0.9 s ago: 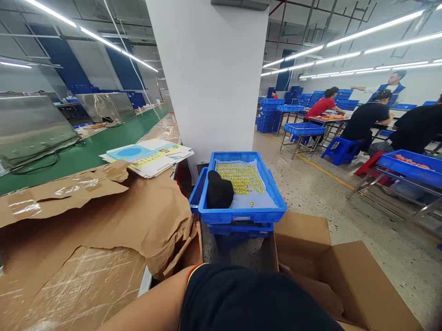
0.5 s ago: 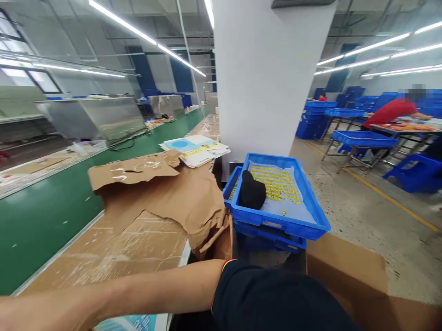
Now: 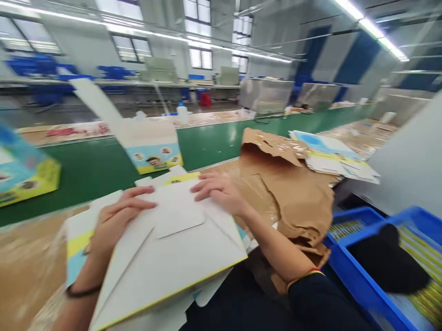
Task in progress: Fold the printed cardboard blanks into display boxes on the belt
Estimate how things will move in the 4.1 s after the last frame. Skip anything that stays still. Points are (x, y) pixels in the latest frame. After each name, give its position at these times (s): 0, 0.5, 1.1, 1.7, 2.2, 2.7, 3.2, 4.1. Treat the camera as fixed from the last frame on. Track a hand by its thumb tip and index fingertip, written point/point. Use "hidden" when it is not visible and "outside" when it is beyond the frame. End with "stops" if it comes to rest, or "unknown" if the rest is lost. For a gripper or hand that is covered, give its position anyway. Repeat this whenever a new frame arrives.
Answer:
blue and yellow printed display box: (169, 248) (192, 232) (194, 231) (197, 272) (174, 273) (144, 293) (202, 163) (220, 124)
left hand: (142, 204)/(157, 210) (172, 228)/(168, 190) (164, 202)/(160, 180) (126, 242)/(121, 204) outside outside (2, 314)/outside (107, 277)/(90, 273)
right hand: (209, 189)/(196, 201) (202, 209)/(186, 183) (197, 211)/(181, 181) (196, 189)/(200, 203) (188, 193)/(193, 205) unknown

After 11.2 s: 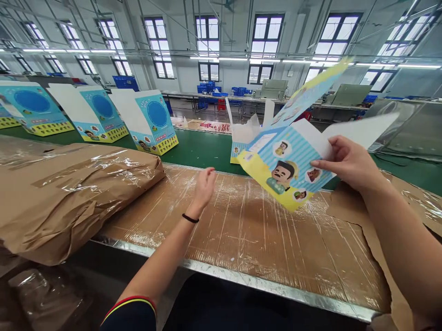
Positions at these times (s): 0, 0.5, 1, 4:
blue and yellow printed display box: (294, 161) (317, 152) (308, 156) (308, 156)
large torn brown wrapping paper: (407, 221) (407, 221) (430, 251) (233, 279)
left hand: (213, 172)/(216, 168) (240, 208)/(241, 198) (236, 205)/(235, 197) outside/(233, 250)
right hand: (308, 163)/(317, 150) (320, 158)/(317, 155) (384, 228)/outside (251, 282)/(245, 294)

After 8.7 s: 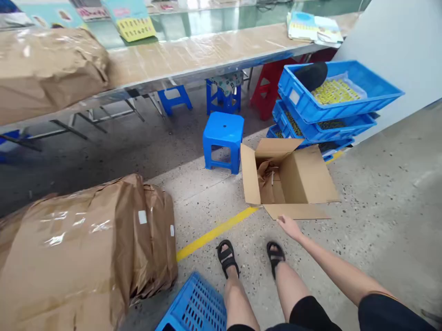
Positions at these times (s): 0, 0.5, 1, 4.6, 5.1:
large torn brown wrapping paper: hidden (193, 327) (193, 327) (193, 327) (233, 298)
crumpled brown paper piece: (269, 181) (265, 183) (275, 166) outside (236, 313)
large blue perforated plastic crate: (195, 308) (195, 308) outside outside (230, 308)
right hand: (276, 220)/(275, 221) (262, 192)/(265, 193) (260, 175)/(255, 166) (247, 296)/(232, 305) (272, 266)/(268, 263)

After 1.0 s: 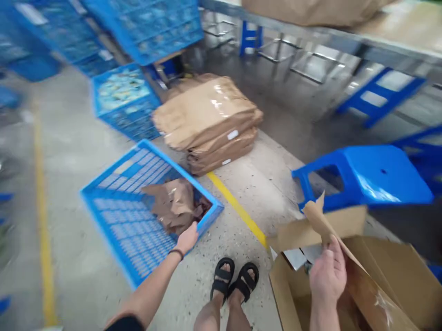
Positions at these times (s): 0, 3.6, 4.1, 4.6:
large torn brown wrapping paper: (174, 204) (174, 204) (186, 226) (233, 277)
crumpled brown paper piece: (359, 276) (163, 219) (178, 231) (230, 263)
large blue perforated plastic crate: (152, 210) (149, 205) (180, 225) (234, 300)
right hand: (323, 245)/(330, 234) (188, 241)/(182, 227) (211, 270)/(213, 264) outside

